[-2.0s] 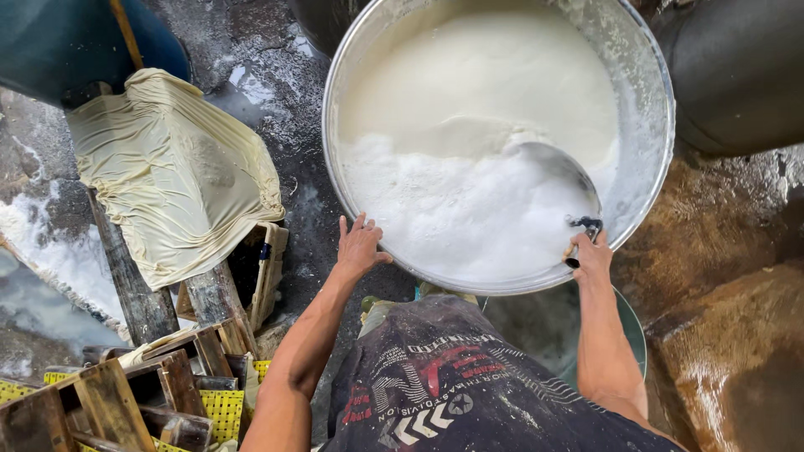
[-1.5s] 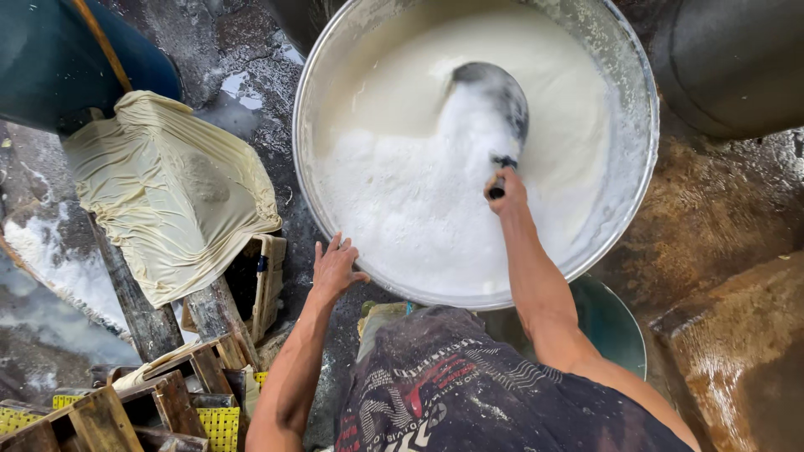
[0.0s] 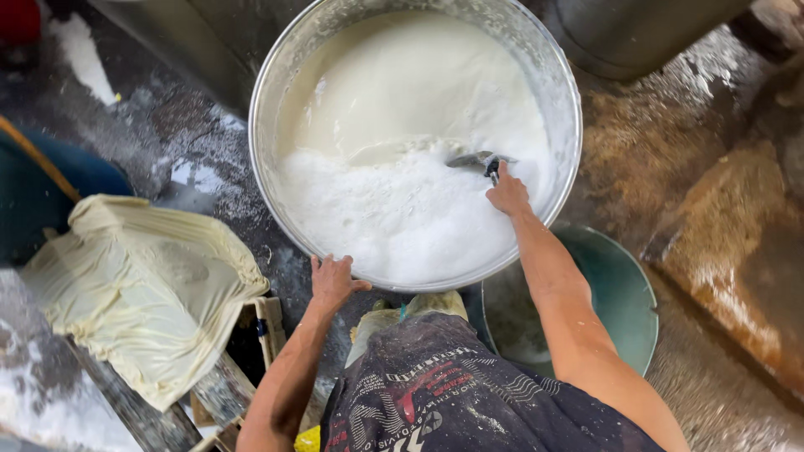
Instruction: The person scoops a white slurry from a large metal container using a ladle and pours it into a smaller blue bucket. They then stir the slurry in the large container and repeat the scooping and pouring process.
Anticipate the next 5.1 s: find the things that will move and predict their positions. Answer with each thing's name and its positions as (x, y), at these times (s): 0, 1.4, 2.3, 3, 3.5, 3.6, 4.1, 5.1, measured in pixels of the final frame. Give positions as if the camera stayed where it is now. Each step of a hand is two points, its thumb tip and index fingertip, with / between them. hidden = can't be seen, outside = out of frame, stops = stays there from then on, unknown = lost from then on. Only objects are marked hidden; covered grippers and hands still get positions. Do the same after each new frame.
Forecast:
large metal ladle: (480, 163) outside outside (586, 382) (529, 225) (552, 205) outside outside
left hand: (369, 287)/(348, 267) (530, 441)/(554, 415) (518, 441)/(537, 414) (387, 271)/(380, 244) (391, 276)/(385, 255) (402, 279)/(398, 255) (526, 369)/(542, 345) (565, 430)/(580, 400)
right hand: (490, 191)/(503, 153) outside outside outside (520, 289)/(519, 300) (536, 270)/(534, 279) outside outside

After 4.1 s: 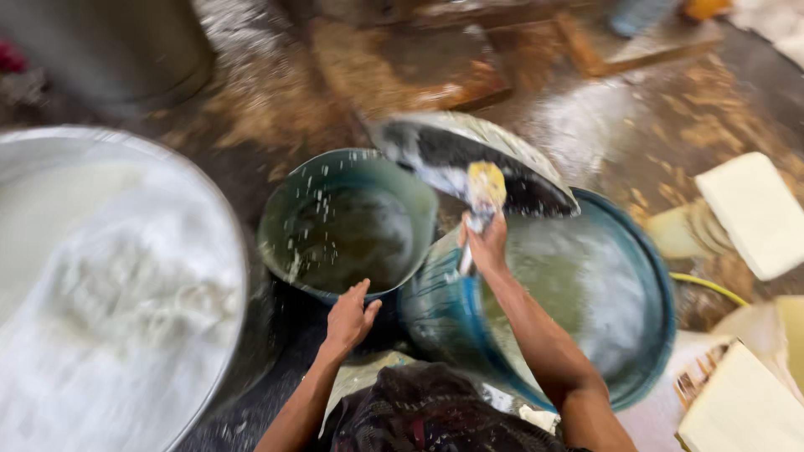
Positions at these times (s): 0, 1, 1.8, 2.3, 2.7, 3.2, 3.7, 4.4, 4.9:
large metal ladle: (477, 171) (554, 257) (368, 234) (250, 191) (470, 150) (603, 273) (556, 257) (421, 204) (262, 231)
left hand: (378, 304)/(365, 280) (440, 290)/(423, 265) (247, 370)/(215, 367) (268, 344)/(244, 335) (392, 290)/(378, 265) (462, 304)/(455, 275) (437, 284)/(425, 257) (225, 368)/(193, 368) (188, 413)/(141, 430)
right hand: (465, 220)/(470, 213) (548, 305)/(552, 314) (417, 277)/(422, 283) (311, 230)/(315, 234) (445, 212)/(448, 208) (592, 305)/(598, 309) (541, 299)/(540, 305) (433, 254)/(436, 263) (310, 256)/(314, 260)

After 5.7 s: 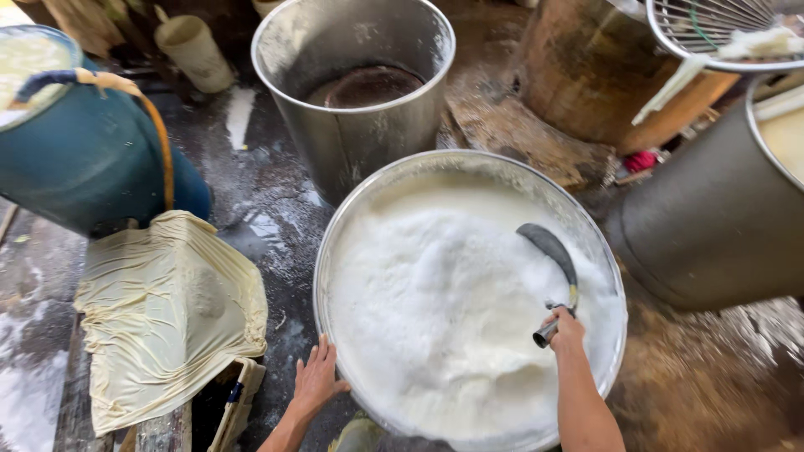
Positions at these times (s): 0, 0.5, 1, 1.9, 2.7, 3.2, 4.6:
large metal ladle: (553, 266) (450, 217) (416, 244) (547, 343) (437, 231) (406, 261) (495, 272)
left hand: (346, 389)/(331, 344) (338, 407)/(322, 356) (337, 406)/(323, 356) (352, 401)/(333, 351) (334, 415)/(318, 363) (334, 415)/(320, 362) (349, 406)/(329, 354)
right hand: (554, 303)/(559, 304) (462, 235)/(466, 234) (435, 253)/(446, 234) (557, 381)/(567, 377) (448, 257)/(451, 255) (424, 272)/(432, 255) (492, 304)/(493, 304)

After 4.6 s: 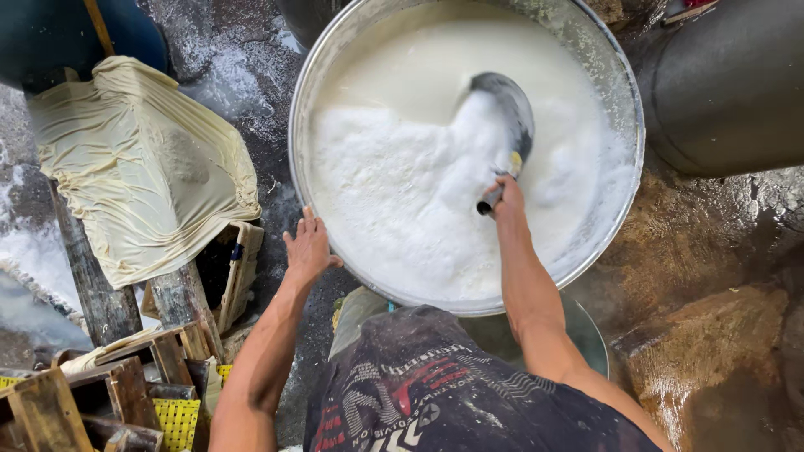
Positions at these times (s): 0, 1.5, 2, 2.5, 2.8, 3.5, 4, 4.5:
large metal ladle: (502, 128) (526, 172) (513, 188) (452, 90) (393, 70) (474, 140) (532, 200) (480, 134)
left hand: (341, 266)/(317, 218) (342, 260)/(319, 213) (341, 263)/(317, 216) (328, 271)/(307, 222) (324, 275)/(304, 225) (336, 262)/(312, 214) (347, 256)/(320, 208) (340, 259)/(317, 213)
right hand: (495, 166)/(496, 166) (537, 196)/(557, 180) (514, 226)/(516, 226) (462, 131)/(465, 128) (424, 94)/(435, 80) (492, 160)/(506, 136) (545, 233)/(552, 226) (483, 177)/(486, 175)

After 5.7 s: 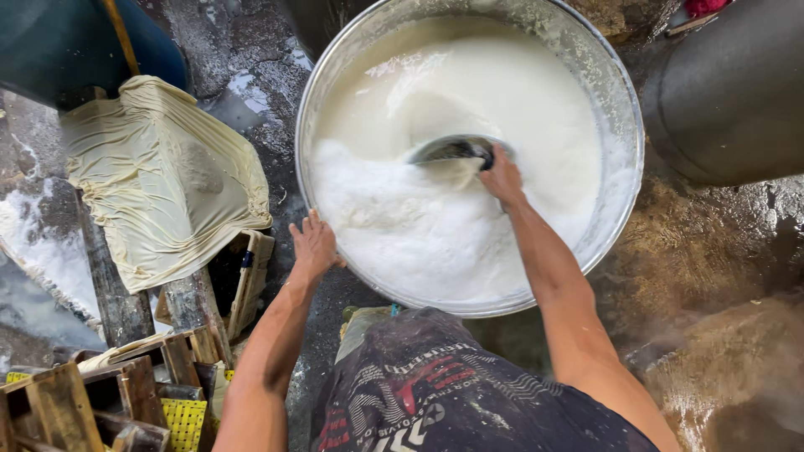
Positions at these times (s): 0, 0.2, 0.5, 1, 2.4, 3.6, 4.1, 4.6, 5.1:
large metal ladle: (460, 153) (503, 173) (537, 212) (496, 158) (480, 183) (579, 449) outside outside outside
left hand: (343, 264)/(321, 222) (348, 263)/(324, 219) (348, 265)/(325, 221) (342, 270)/(321, 225) (345, 264)/(322, 221) (420, 378)/(447, 359) outside outside (442, 409)/(465, 379)
right hand: (480, 169)/(492, 138) (520, 192)/(540, 164) (549, 245)/(560, 235) (491, 198)/(491, 200) (489, 201)/(510, 178) outside outside outside outside

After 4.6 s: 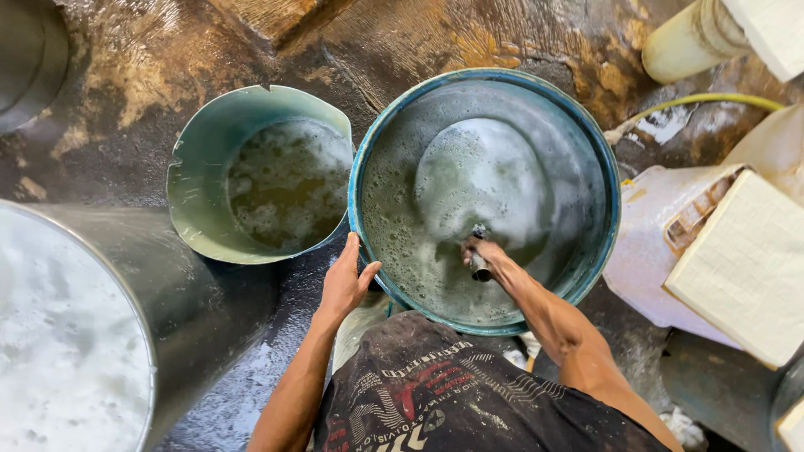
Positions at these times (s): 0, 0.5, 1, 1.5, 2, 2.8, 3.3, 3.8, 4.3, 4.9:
large metal ladle: (482, 191) (479, 149) (314, 172) (153, 225) (248, 77) (493, 171) (471, 118) (295, 150) (127, 192) (311, 56)
left hand: (378, 264)/(353, 233) (292, 274)/(258, 261) (201, 353)/(170, 361) (209, 343)/(186, 341) (290, 256)/(273, 233) (369, 234)/(354, 204) (292, 239)/(262, 223) (196, 342)/(165, 350) (200, 340)/(176, 346) (281, 238)/(256, 212)
right hand: (458, 237)/(459, 242) (508, 213)/(516, 222) (376, 208)/(382, 220) (225, 228)/(234, 232) (290, 159)/(290, 153) (471, 207)/(470, 216) (494, 182)/(495, 192) (355, 188)/(359, 196) (203, 198)/(208, 201) (328, 137)/(330, 133)

